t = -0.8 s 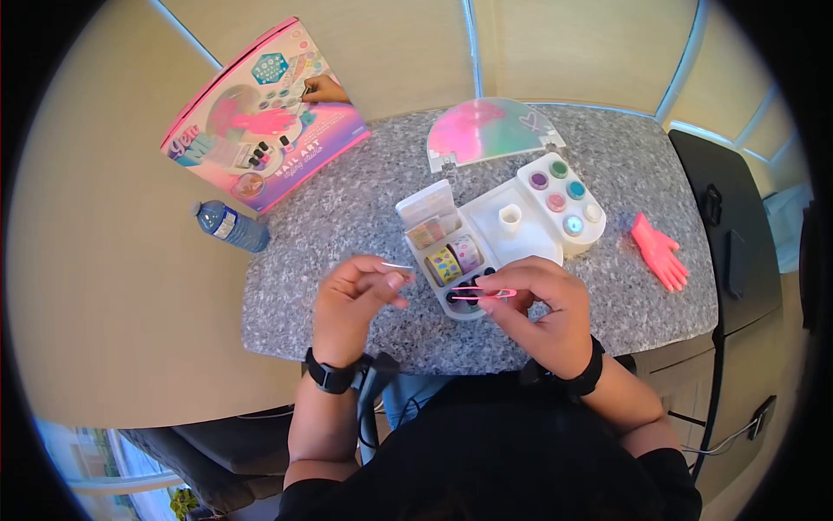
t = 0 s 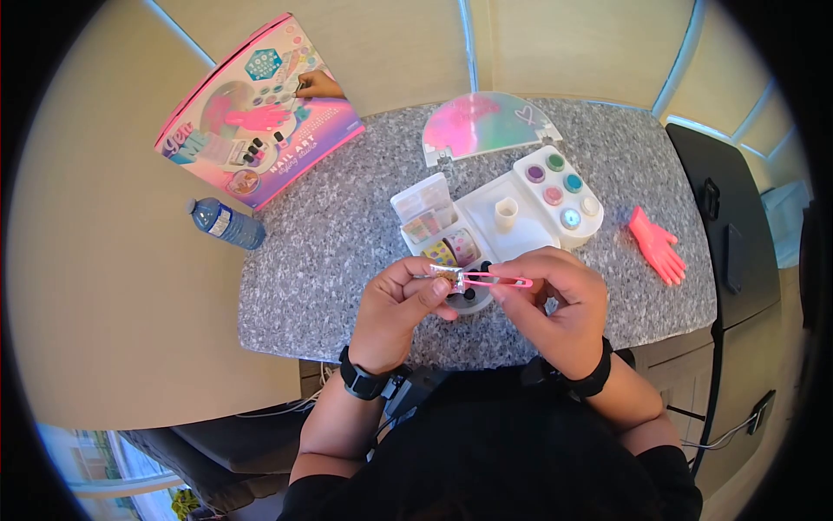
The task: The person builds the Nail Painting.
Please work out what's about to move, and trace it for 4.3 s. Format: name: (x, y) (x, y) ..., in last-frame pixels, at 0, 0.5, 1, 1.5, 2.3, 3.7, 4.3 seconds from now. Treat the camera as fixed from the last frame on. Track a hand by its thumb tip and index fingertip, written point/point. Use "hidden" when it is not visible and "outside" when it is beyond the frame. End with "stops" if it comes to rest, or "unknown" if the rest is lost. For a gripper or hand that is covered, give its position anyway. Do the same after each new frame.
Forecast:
pink tweezers: (497, 280) (498, 275) (490, 280) (503, 277) (484, 275) (454, 210) (489, 196)
right hand: (495, 290)/(494, 266) (496, 284)/(495, 261) (490, 288)/(489, 269) (498, 287)/(497, 265) (485, 292)/(486, 267) (464, 216)/(463, 203) (662, 283)/(670, 237)

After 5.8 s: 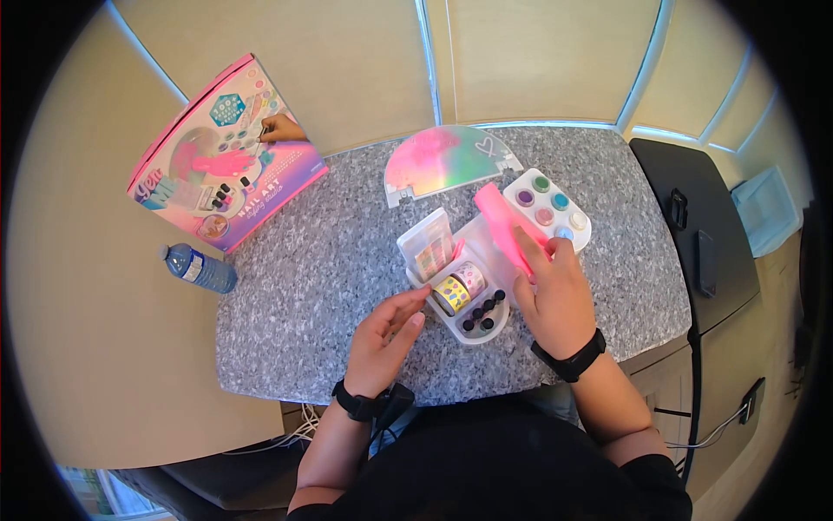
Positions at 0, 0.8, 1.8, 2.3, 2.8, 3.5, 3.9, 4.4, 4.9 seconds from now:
pink practice hand: (512, 231) (497, 250) (500, 264) stops
holographic semicircular backdrop: (449, 160) (449, 160) (451, 170) (466, 170) (484, 188) (489, 198) (460, 131) stops
white nail studio base with supplies: (498, 254) (493, 265) (495, 272) stops
left hand: (418, 315)/(423, 288) (403, 293)/(406, 268) (372, 191)/(372, 186) (390, 215)/(395, 203) (395, 229)/(405, 217) (390, 240)/(402, 226) (350, 297)/(373, 286) (342, 222)/(352, 225) (355, 218)/(351, 219)
right hand: (521, 274)/(520, 223) (489, 301)/(499, 246) (529, 147)/(525, 163) (539, 186)/(529, 180) (554, 202)/(543, 201) (562, 207)/(553, 204) (616, 262)/(595, 260) (578, 206)/(562, 207) (569, 204)/(564, 201)

